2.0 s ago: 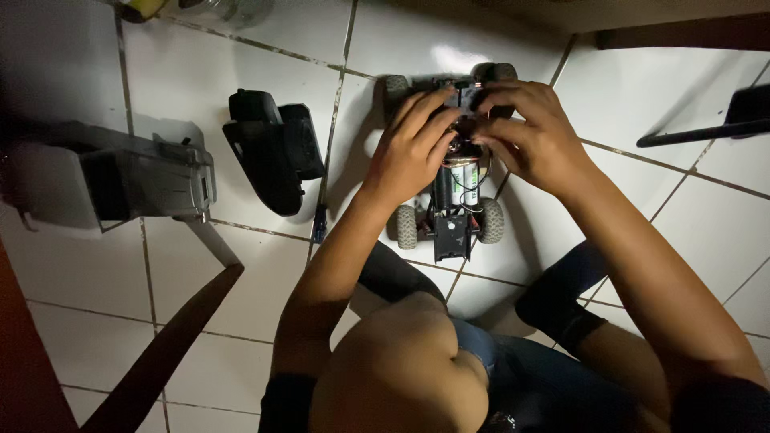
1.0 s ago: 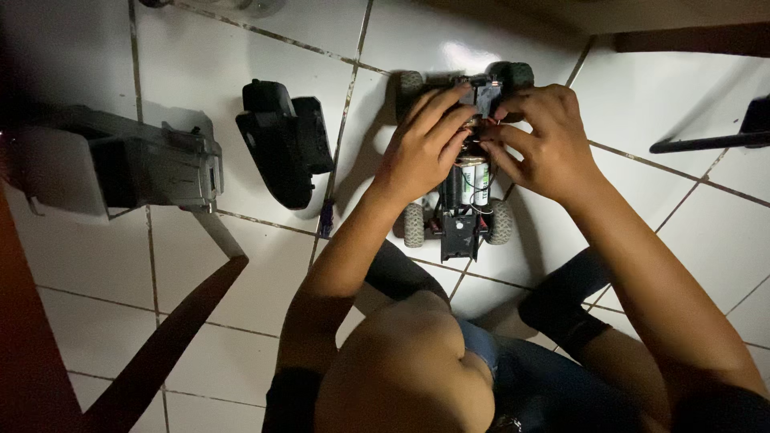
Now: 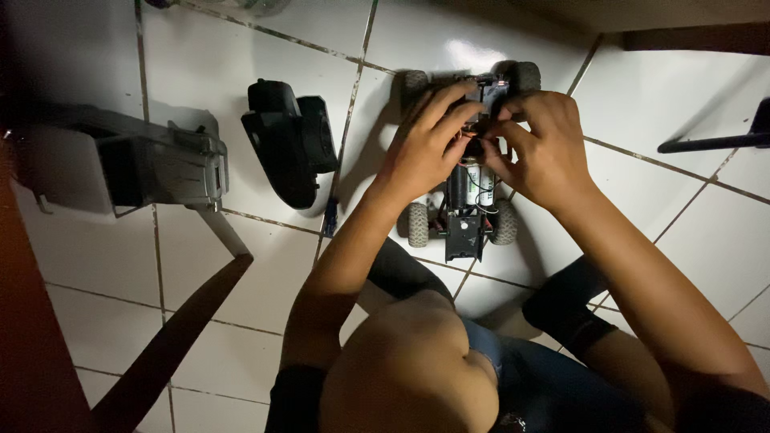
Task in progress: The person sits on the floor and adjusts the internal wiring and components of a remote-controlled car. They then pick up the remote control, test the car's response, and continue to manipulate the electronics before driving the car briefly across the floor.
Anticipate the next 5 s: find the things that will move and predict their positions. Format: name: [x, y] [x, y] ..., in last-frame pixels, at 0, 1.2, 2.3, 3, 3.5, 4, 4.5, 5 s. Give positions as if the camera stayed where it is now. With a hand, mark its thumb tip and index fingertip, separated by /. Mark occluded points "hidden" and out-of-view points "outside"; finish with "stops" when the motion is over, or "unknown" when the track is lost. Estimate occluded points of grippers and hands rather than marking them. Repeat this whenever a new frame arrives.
RC car chassis with exposed wiring: [468, 165] [472, 166] [477, 166] [476, 165] [480, 164] [479, 164] [486, 170] [496, 168]
left hand: [469, 136]/[480, 105] [467, 139]/[482, 108] [466, 145]/[479, 111] [466, 147]/[478, 108] [466, 147]/[480, 111] [465, 147]/[481, 101] [466, 150]/[480, 100] [420, 189]/[412, 172]
right hand: [491, 147]/[496, 136] [486, 143]/[491, 132] [490, 147]/[509, 82] [489, 150]/[508, 86] [488, 149]/[510, 88] [490, 152]/[508, 87] [504, 147]/[520, 81] [508, 87]/[506, 79]

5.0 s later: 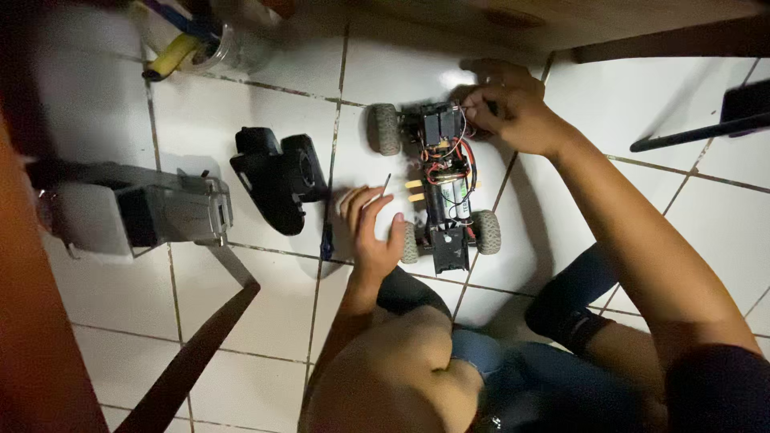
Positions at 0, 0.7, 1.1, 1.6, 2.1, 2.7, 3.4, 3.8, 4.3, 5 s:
RC car chassis with exposed wiring: [444, 184] [458, 199] [456, 205] [452, 224] [459, 242] stops
black pistol-grip remote control: [277, 177] [292, 166] [295, 169] [305, 172] [302, 181] [324, 225] [323, 230] [324, 231] [326, 231] [340, 247]
left hand: [401, 210]/[391, 196] [338, 199]/[291, 196] [344, 182]/[320, 174] [343, 169]/[327, 162] [332, 171]/[325, 164] [356, 210]/[362, 224] [352, 219]/[360, 227] [353, 223]/[356, 231] [357, 223]/[360, 240] [372, 240]/[373, 253]
right hand: [470, 113]/[469, 105] [483, 109]/[477, 102] [483, 110]/[477, 101] [492, 113]/[484, 111] [527, 105]/[509, 89] [510, 318]/[496, 282] [496, 309]/[483, 274] [499, 307]/[486, 274] [498, 305]/[484, 271] [471, 298]/[462, 255]

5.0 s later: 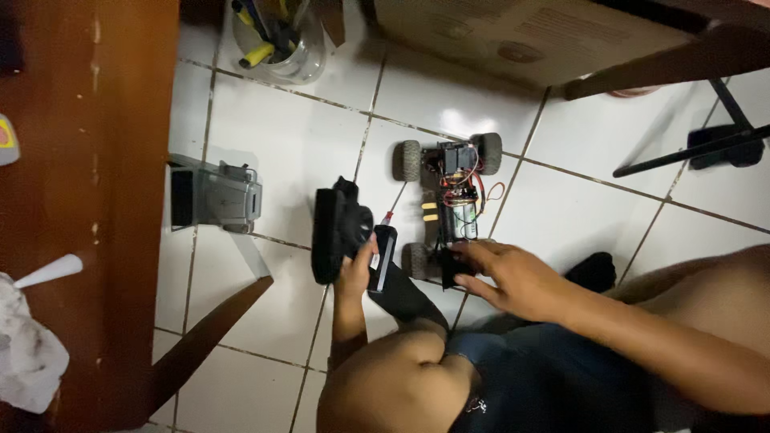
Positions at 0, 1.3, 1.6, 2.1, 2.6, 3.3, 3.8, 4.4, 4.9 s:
black pistol-grip remote control: [344, 233] [384, 253] stops
left hand: [372, 238]/[372, 251] [390, 249]/[389, 260] stops
right hand: [463, 283]/[454, 247] [414, 273]/[419, 234] [413, 271]/[418, 236] [412, 277]/[417, 233] [414, 264]/[425, 265] [411, 280]/[415, 233] [413, 263]/[418, 257] [412, 272]/[415, 236] [415, 255]/[428, 265]

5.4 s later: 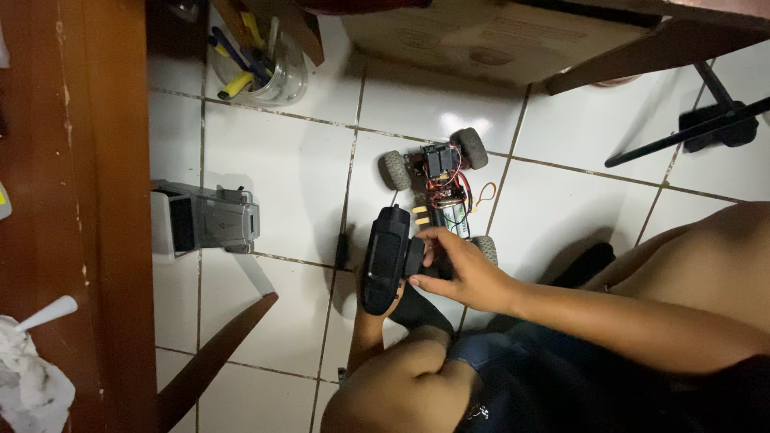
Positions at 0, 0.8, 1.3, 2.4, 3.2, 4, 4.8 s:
black pistol-grip remote control: [389, 257] [390, 256] [391, 258] outside outside outside outside
left hand: [391, 257]/[396, 259] [390, 256]/[397, 256] [386, 256]/[396, 255] outside outside outside outside
right hand: [415, 286]/[418, 238] [417, 271]/[418, 250] [422, 270]/[426, 234] outside outside outside outside

